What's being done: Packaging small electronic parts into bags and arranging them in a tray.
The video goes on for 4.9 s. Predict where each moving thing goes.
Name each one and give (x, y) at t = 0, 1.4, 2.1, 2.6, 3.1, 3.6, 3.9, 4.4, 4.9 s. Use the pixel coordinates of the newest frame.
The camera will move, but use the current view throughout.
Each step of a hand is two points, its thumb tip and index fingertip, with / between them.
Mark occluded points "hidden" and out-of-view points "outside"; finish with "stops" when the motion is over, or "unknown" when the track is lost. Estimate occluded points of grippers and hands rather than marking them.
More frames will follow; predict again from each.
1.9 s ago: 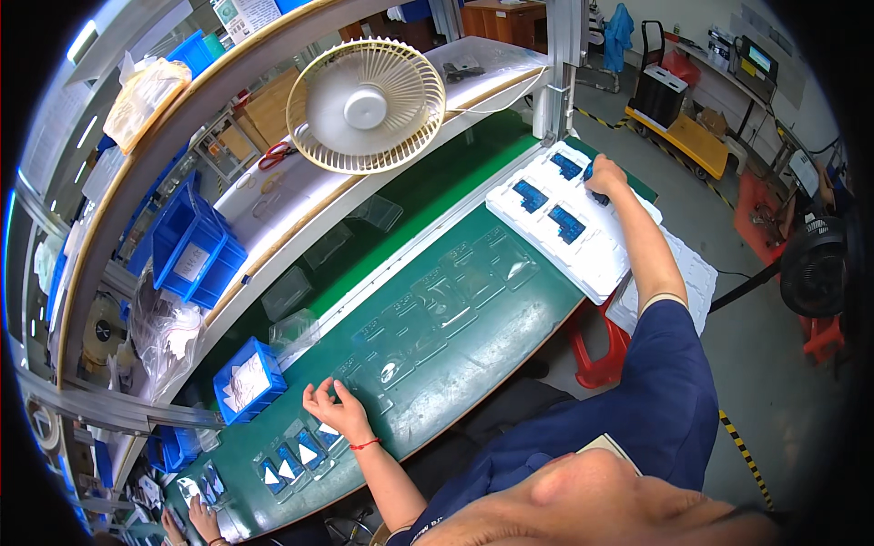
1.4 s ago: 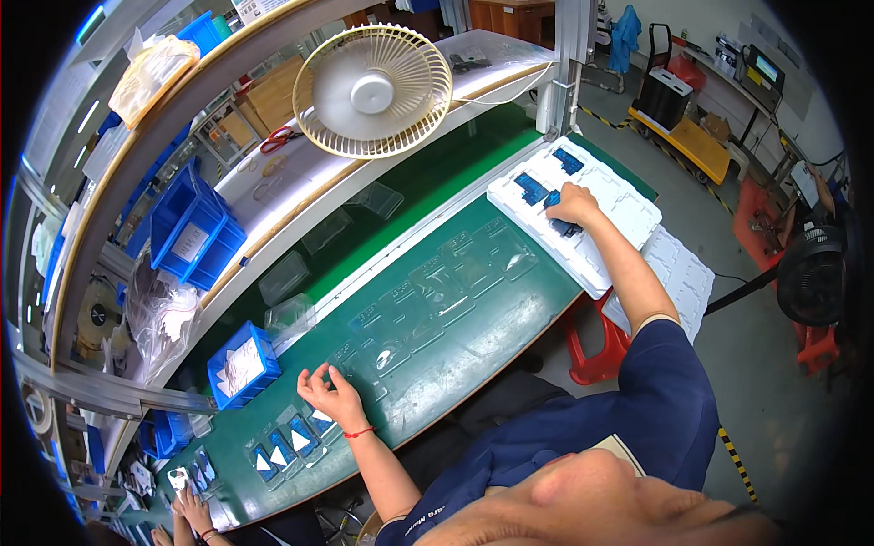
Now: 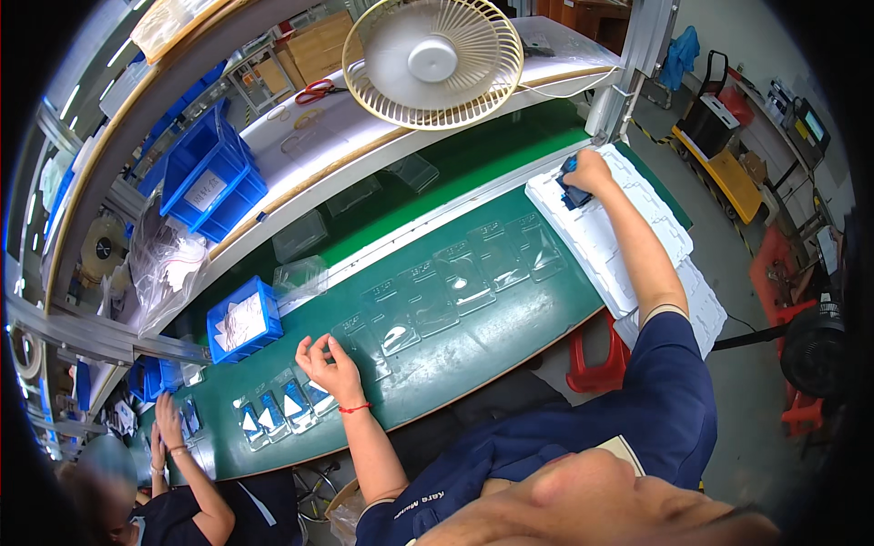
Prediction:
blue L-shaped battery: hidden (406, 361) (367, 346) stops
blue L-shaped battery: hidden (381, 371) (350, 391) (353, 390) (390, 359) (394, 314) stops
blue L-shaped battery: hidden (360, 383) (332, 405) (337, 403) (361, 382) (374, 370) (374, 369) (409, 348) (432, 304)
blue L-shaped battery: hidden (399, 350) (361, 387) (359, 388) (374, 371) (379, 364) (378, 364) (398, 352) (427, 340)
blue L-shaped battery: hidden (403, 349) (365, 386) (362, 386) (376, 368) (384, 361) (382, 361) (392, 352) (411, 343)
blue L-shaped battery: (574, 184) (379, 371) (348, 399) (349, 397) (363, 379) (372, 370) (372, 371) (382, 361) (401, 350)
left hand: (330, 341)/(328, 337) (413, 383)/(407, 349) (375, 401)/(360, 375) (380, 394)/(364, 375) (400, 387)/(383, 360) (399, 371)/(391, 352) (399, 370)/(389, 353) (413, 363)/(404, 344) (430, 355)/(416, 333)
right hand: (571, 175)/(580, 164) (415, 369)/(400, 329) (374, 346)/(369, 320) (373, 353)/(361, 327) (403, 353)/(394, 337) (406, 312)/(406, 288) (405, 308)/(400, 286) (427, 332)/(427, 320) (452, 298)/(454, 286)

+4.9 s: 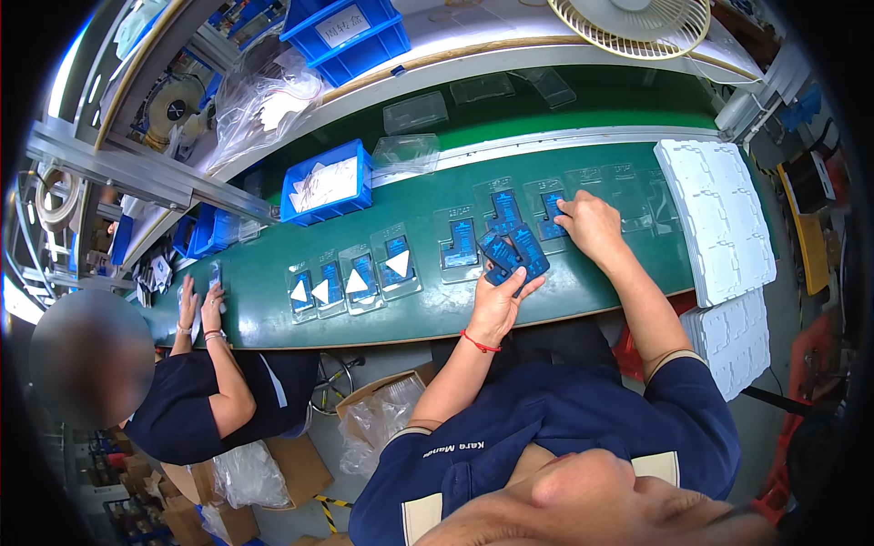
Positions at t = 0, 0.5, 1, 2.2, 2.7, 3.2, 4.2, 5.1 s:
blue L-shaped battery: (529, 253) (603, 196) (586, 212) (536, 241) stops
blue L-shaped battery: (503, 254) (518, 253) (534, 247) (563, 243) (619, 204) (580, 223) stops
blue L-shaped battery: (497, 255) (501, 244) (512, 242) (547, 240) (544, 238) (636, 203) (626, 195) (606, 206)
left hand: (524, 269)/(515, 244) (519, 264)/(514, 236) (525, 257)/(518, 230) (556, 253)/(543, 227) (551, 250)/(544, 234) (592, 249)/(573, 206) (565, 255)/(558, 222) (372, 163)/(365, 158)
right hand: (560, 221)/(565, 211) (604, 201)/(608, 184) (597, 217)/(600, 215) (571, 241)/(575, 231) (624, 206)/(629, 195) (621, 212)/(630, 200) (617, 201)/(634, 178) (596, 217)/(613, 190)

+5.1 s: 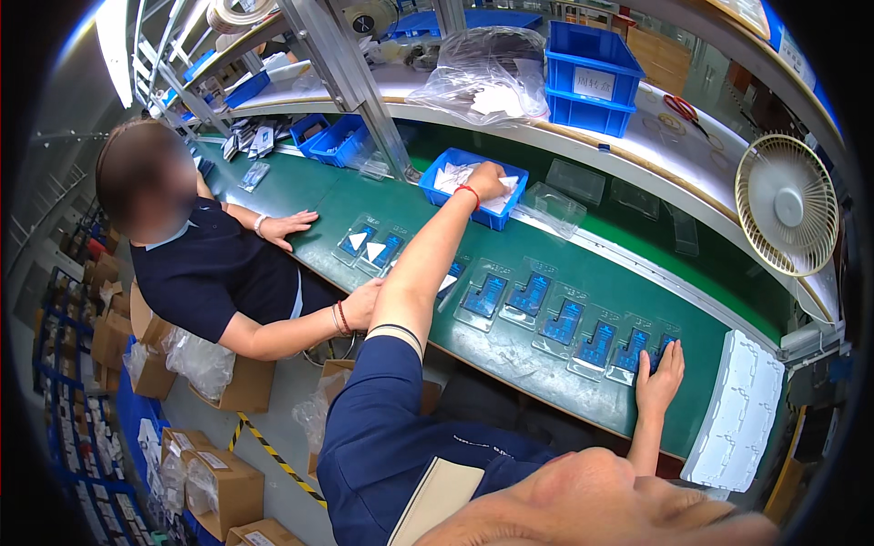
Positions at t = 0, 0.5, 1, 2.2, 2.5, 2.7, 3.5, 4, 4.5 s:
white triangular pick: hidden (516, 242) (485, 294) (487, 304) (475, 305) stops
white triangular pick: hidden hidden hidden hidden hidden hidden (531, 230) (554, 323) (555, 321)
left hand: (505, 191)/(502, 182) (519, 249)/(526, 230) (488, 296)/(487, 293) (482, 302)/(477, 300) (476, 250)/(471, 235) (497, 194)/(492, 181) (524, 230)/(520, 229) (488, 193)/(478, 181) (475, 189)/(474, 186)
right hand: (647, 356)/(673, 343) (594, 306)/(601, 288) (535, 282)/(534, 275) (519, 303)/(524, 286) (517, 305)/(520, 292) (515, 308)/(517, 302) (536, 285)/(547, 268) (555, 317)/(558, 306) (552, 304)/(560, 293)

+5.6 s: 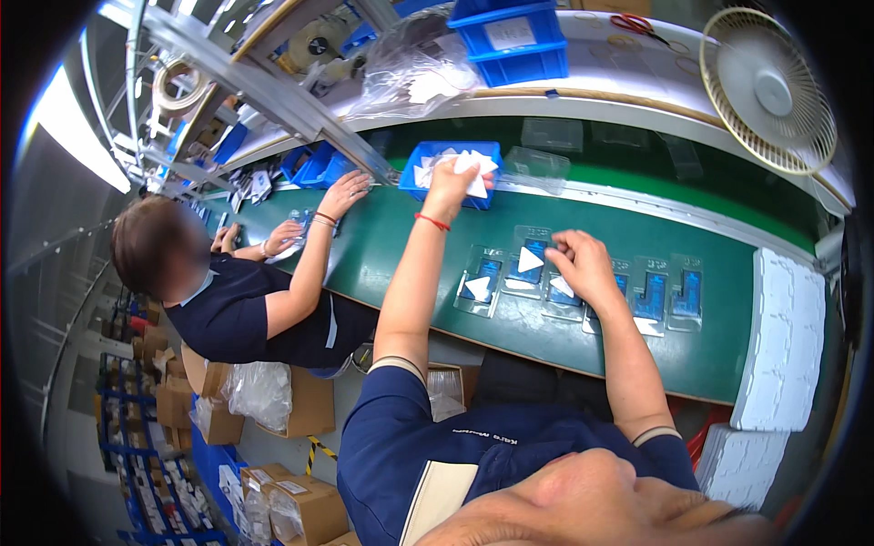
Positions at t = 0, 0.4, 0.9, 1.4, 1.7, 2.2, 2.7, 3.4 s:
blue L-shaped battery: (483, 278) (483, 278) (483, 278) (483, 278) (482, 277) (404, 256) hidden hidden
blue L-shaped battery: (529, 261) (529, 261) (529, 261) (529, 261) (529, 261) (436, 242) (411, 244) (372, 248)
blue L-shaped battery: (564, 289) (564, 289) (564, 289) (564, 289) (564, 289) (466, 257) (387, 245) (392, 262)
blue L-shaped battery: (617, 288) (617, 288) (617, 288) (617, 288) (617, 288) (499, 273) (412, 256) (415, 263)
blue L-shaped battery: (651, 296) (651, 296) (651, 296) (651, 296) (651, 296) (539, 272) (438, 254) (444, 261)
blue L-shaped battery: (687, 293) (687, 293) (687, 293) (689, 287) (690, 283) (586, 265) (475, 256) (475, 261)
clear plastic blister pack: (481, 280) (481, 280) (481, 280) (481, 280) (480, 278) (402, 256) (340, 246) (349, 266)
clear plastic blister pack: (526, 261) (526, 261) (526, 261) (526, 261) (526, 261) (435, 242) (370, 235) (372, 248)
clear plastic blister pack: (564, 289) (564, 289) (564, 289) (564, 289) (564, 289) (464, 258) (387, 245) (392, 262)
clear plastic blister pack: (609, 296) (609, 296) (609, 296) (609, 296) (609, 296) (498, 273) (412, 255) (415, 263)
clear plastic blister pack: (649, 296) (649, 296) (649, 296) (649, 296) (649, 296) (539, 272) (439, 256) (442, 262)
clear plastic blister pack: (686, 293) (686, 293) (686, 293) (686, 293) (688, 287) (583, 266) (474, 257) (475, 261)
white triangular pick: (478, 287) (478, 287) (478, 287) (478, 287) (475, 286) (395, 264) hidden hidden
white triangular pick: (529, 261) (529, 261) (529, 261) (529, 261) (529, 261) (435, 241) (369, 233) (370, 249)
white triangular pick: (561, 285) (561, 285) (561, 285) (561, 285) (561, 285) (465, 259) (386, 246) (390, 261)
white triangular pick: (467, 164) (562, 266) (612, 287) (612, 287) (612, 287) (504, 263) (412, 249) (414, 260)
white triangular pick: (475, 167) (604, 262) (633, 282) (650, 290) (650, 290) (539, 265) (438, 249) (442, 259)
white triangular pick: (463, 162) (555, 240) (596, 258) (675, 285) (689, 291) (580, 267) (475, 254) (473, 259)
left hand: (479, 165)/(481, 167) (566, 250)/(574, 236) (606, 262)/(606, 241) (604, 308)/(601, 262) (539, 288)/(514, 256) (450, 263)/(422, 228) (377, 229)/(353, 209) (612, 289)/(619, 279)
right hand: (553, 254)/(558, 241) (605, 256)/(608, 256) (641, 287)/(647, 277) (675, 288)/(681, 278) (655, 335)/(674, 285) (538, 312)/(550, 267) (480, 282)/(496, 236) (754, 343)/(765, 338)

